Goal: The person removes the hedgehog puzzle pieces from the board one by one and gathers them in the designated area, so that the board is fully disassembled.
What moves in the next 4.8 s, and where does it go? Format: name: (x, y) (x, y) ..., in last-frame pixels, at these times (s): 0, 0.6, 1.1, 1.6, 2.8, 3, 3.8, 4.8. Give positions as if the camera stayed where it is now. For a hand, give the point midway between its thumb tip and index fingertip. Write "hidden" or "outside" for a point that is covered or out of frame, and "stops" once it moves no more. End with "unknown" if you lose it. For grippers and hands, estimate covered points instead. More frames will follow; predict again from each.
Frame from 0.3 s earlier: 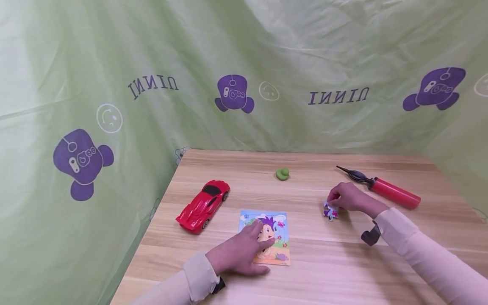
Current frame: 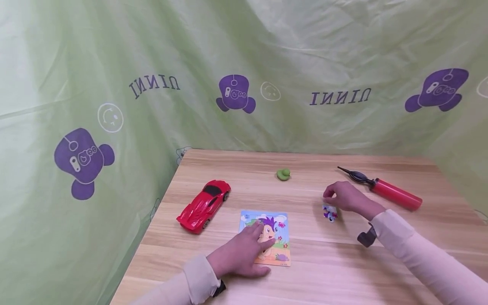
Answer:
puzzle piece with purple spikes: (265, 220) (265, 220) (263, 219) (262, 219) (306, 208) stops
right hand: (324, 202) (265, 219) (262, 218) (262, 217) (307, 207) (307, 205) (268, 213) (250, 217)

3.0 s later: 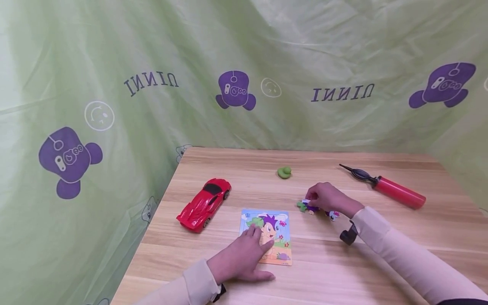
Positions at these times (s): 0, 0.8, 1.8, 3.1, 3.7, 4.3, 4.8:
puzzle piece with sky and green tree: (252, 218) (252, 218) (251, 217) (284, 201) stops
right hand: (309, 204) (269, 213) (251, 217) (285, 197) (285, 194) (276, 233) (277, 235)

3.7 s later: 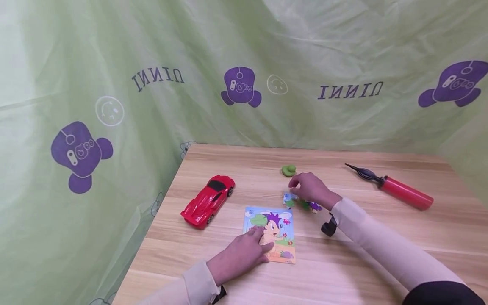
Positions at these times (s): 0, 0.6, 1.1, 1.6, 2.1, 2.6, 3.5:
puzzle piece with snout and flower: (284, 234) (284, 234) (281, 233) (283, 235) (304, 220) (333, 228) (334, 228)
right hand: (290, 192) (280, 231) (280, 234) (280, 230) (304, 216) (333, 225) (278, 224)

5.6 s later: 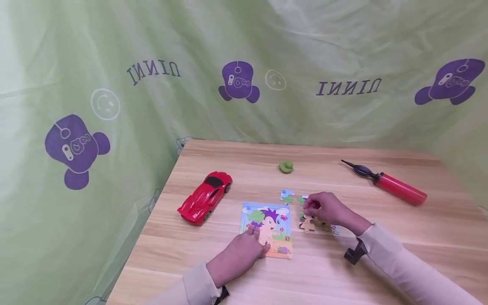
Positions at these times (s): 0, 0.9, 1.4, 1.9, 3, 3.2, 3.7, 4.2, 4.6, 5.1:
hedgehog puzzle board: (267, 230) (267, 230) (267, 230) (267, 231) (253, 229) stops
puzzle piece with quills and flower: (249, 226) (249, 226) (253, 230) (267, 211) (290, 211) stops
orange puzzle piece with purple rock: (283, 248) (283, 248) (283, 248) (283, 248) (283, 248) (283, 248) (283, 248) (265, 244) (264, 243) (270, 241)
right hand: (307, 212) (264, 219) (250, 228) (267, 212) (287, 209) (288, 207) (267, 238) (264, 245) (263, 245) (271, 236)

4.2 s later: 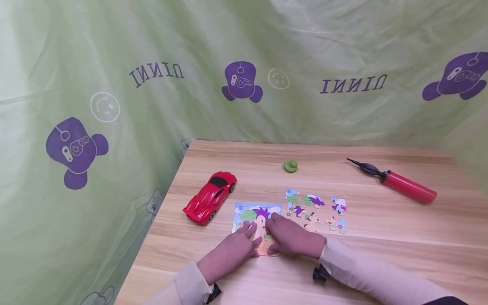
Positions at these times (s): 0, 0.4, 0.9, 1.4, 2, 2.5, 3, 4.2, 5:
orange puzzle piece with purple rock: (270, 244) (268, 244) (274, 242) (330, 247) (342, 252) (342, 249) stops
puzzle piece with hedgehog belly: (261, 247) (261, 247) (261, 247) (261, 247) (261, 247) (261, 247) (261, 247) (259, 245) (314, 252)
left hand: (261, 250) (261, 250) (261, 250) (261, 250) (261, 250) (259, 249) (255, 244) (250, 251) (252, 246)
right hand: (269, 246) (268, 245) (276, 237) (326, 241) (337, 244) (306, 243) (263, 243) (260, 244) (320, 253)

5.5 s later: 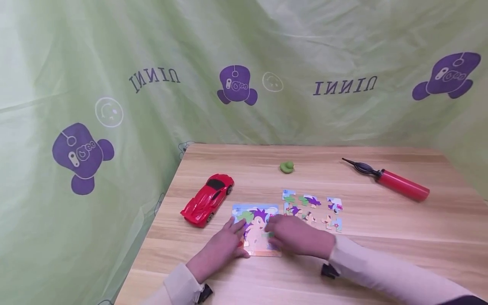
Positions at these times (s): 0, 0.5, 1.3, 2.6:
orange puzzle piece with red apple: (244, 244) (244, 244) (257, 243) (278, 233)
right hand: (269, 238) (255, 252) (265, 249) (276, 235)

